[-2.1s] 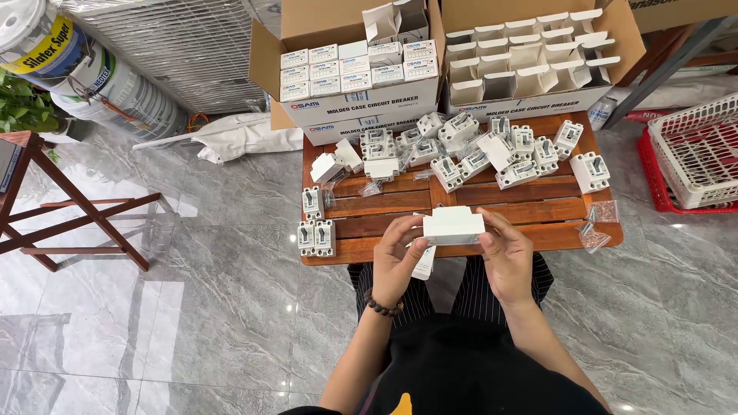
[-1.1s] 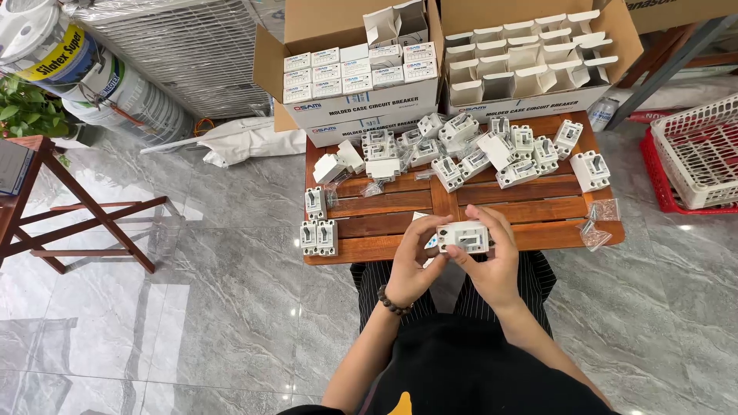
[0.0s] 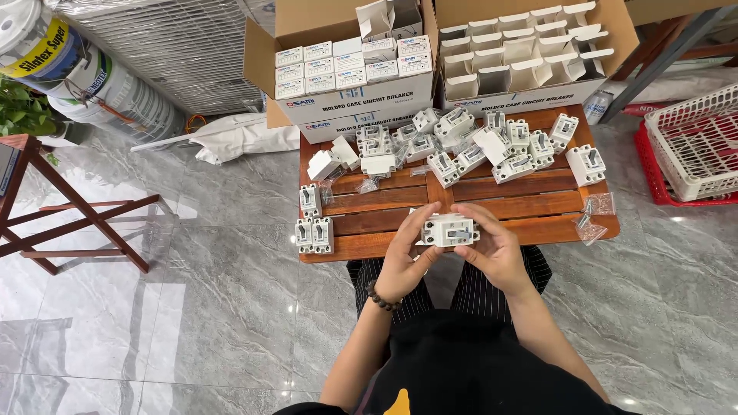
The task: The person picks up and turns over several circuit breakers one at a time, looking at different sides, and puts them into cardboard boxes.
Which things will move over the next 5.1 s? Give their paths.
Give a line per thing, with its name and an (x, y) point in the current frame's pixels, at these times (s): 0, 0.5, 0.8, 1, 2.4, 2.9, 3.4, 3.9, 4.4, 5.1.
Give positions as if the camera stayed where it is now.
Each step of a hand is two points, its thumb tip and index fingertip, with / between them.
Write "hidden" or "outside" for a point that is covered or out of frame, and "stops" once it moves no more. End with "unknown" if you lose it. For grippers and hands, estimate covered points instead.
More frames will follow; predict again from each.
left hand: (439, 244)/(434, 205) (463, 242)/(439, 213) (428, 231)/(444, 216) (431, 230)/(445, 217) (436, 233)/(447, 222) (423, 236)/(439, 209) (441, 253)/(438, 219) (434, 249)/(435, 219) (425, 219)/(437, 212) (444, 243)/(444, 214)
right hand: (452, 248)/(458, 207) (443, 251)/(448, 223) (445, 252)/(451, 219) (449, 250)/(457, 215) (446, 253)/(454, 214) (440, 243)/(461, 212) (462, 241)/(475, 204) (478, 225)/(469, 213) (468, 217)/(472, 190) (459, 203)/(457, 208)

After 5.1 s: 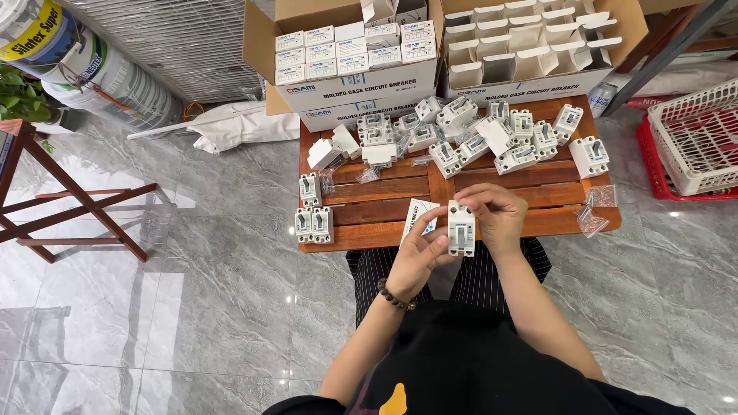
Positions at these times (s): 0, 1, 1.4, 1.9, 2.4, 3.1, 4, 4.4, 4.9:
white circuit breaker: (461, 228) (438, 227) (436, 228) (431, 223) (442, 212) (440, 208) (432, 211) (430, 210) (428, 205)
small white product box: (421, 220) hidden hidden (446, 210) (454, 211) (448, 209) (445, 209) (441, 208) (431, 201)
left hand: (445, 236)/(446, 207) (441, 252)/(428, 197) (440, 255)/(428, 201) (436, 245)/(417, 200) (445, 221)/(434, 187) (442, 219)/(443, 193) (436, 220)/(432, 203) (436, 219)/(435, 214) (427, 218)/(426, 202)
right hand: (461, 196)/(459, 201) (426, 243)/(435, 201) (415, 259)/(425, 218) (446, 209)/(435, 206) (459, 208)/(446, 205) (462, 212)/(447, 206) (442, 225)/(440, 214) (448, 213)/(444, 214) (446, 197)/(446, 180)

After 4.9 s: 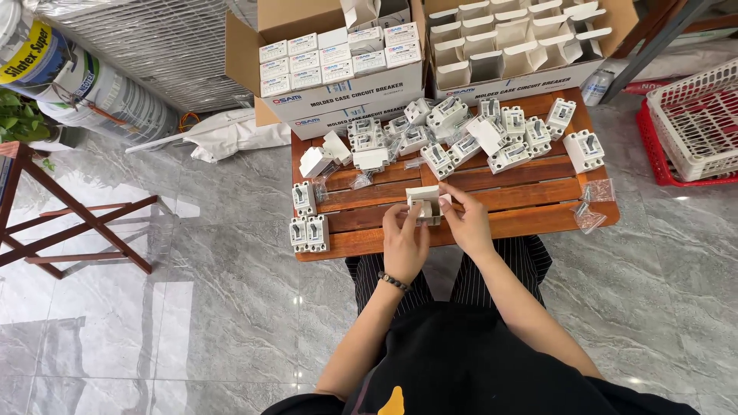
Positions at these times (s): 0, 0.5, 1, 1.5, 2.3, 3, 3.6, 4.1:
small clear bag of screws: (588, 218) (592, 215) (516, 209) (465, 224) (429, 216) (429, 215) (437, 214) (438, 221)
left hand: (422, 222)/(420, 205) (411, 219)/(409, 205) (431, 225)/(440, 215) (448, 231)/(451, 222) (447, 218)/(445, 211) (429, 213)/(427, 204) (442, 218)/(436, 204) (434, 221)/(439, 215)
right hand: (440, 199)/(440, 182) (571, 212)/(597, 207) (525, 214)/(517, 215) (463, 227)/(461, 207) (436, 231)/(439, 225) (441, 225)/(443, 215) (445, 219)/(454, 197) (454, 211)/(449, 201)

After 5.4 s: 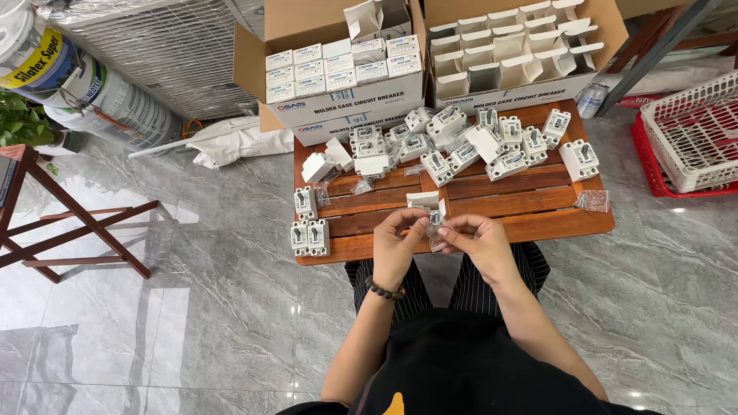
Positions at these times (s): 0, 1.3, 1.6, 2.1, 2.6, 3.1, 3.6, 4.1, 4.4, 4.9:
small clear bag of screws: (436, 232) (430, 216) (438, 214) (433, 213) hidden hidden hidden hidden hidden hidden
left hand: (424, 216)/(424, 211) (424, 215)/(423, 209) (428, 215)/(431, 204) (424, 214)/(429, 199) (434, 239)/(441, 213) (403, 208)/(400, 203) (411, 211)/(417, 192) (414, 219)/(420, 210) stops
right hand: (439, 231)/(442, 224) (439, 217)/(435, 206) (444, 218)/(440, 206) (443, 218)/(456, 191) (440, 218)/(444, 206) (433, 215)/(430, 204) (435, 212)/(439, 186) (434, 221)/(432, 205) stops

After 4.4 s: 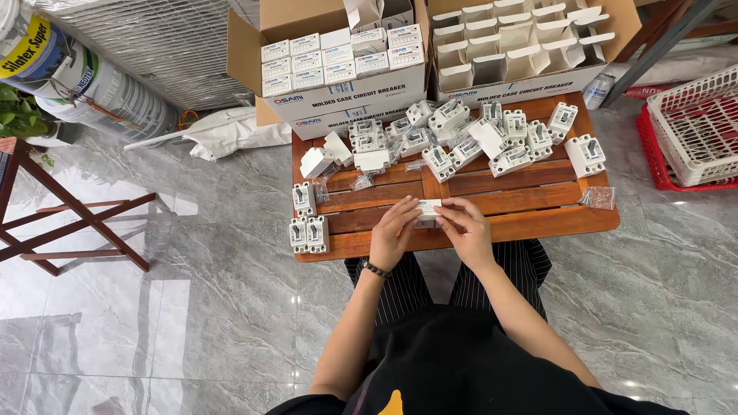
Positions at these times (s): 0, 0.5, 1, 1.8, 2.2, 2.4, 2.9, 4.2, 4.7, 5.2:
small white product box: (428, 212) (429, 213) (429, 212) (411, 200) (368, 13) (403, 1) stops
small white product box: (363, 13) (363, 13) (363, 13) (363, 13) hidden hidden hidden (374, 2) (367, 4) (449, 155)
left hand: (416, 218)/(423, 209) (416, 217)/(424, 210) (422, 224)/(426, 215) (407, 207)/(417, 178) (362, 32)/outside (395, 1)/outside outside outside (351, 8)/outside (432, 123)/(439, 120)
right hand: (438, 216)/(435, 206) (437, 216)/(434, 207) (438, 221)/(434, 215) (458, 222)/(465, 201) (446, 225)/(447, 216) (447, 226)/(447, 219) (448, 225)/(448, 219) (447, 223)/(446, 225) (448, 222)/(447, 226) (447, 213)/(470, 177)

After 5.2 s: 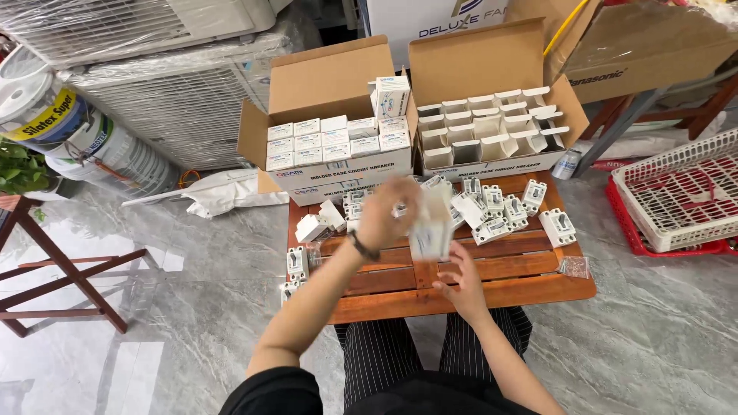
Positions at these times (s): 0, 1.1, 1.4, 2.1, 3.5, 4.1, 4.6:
small white product box: (392, 97) (362, 72) (362, 95) hidden (354, 114) stops
small white product box: (430, 228) (438, 274) (438, 274) (438, 275) (388, 254) stops
white circuit breaker: (468, 210) (468, 210) (468, 210) (468, 210) (468, 210) (470, 212) (458, 246)
left hand: (414, 200)/(420, 198) (357, 69)/(362, 43) (353, 95)/(365, 75) (373, 114)/(371, 100) (370, 284)/(354, 260) (370, 306)/(371, 293) (383, 300)/(387, 288)
right hand: (431, 280)/(452, 245) (429, 288)/(436, 268) (429, 288)/(435, 267) (431, 285)/(438, 269) (462, 243)/(473, 235) (464, 222)/(485, 207) (457, 262)/(469, 234)

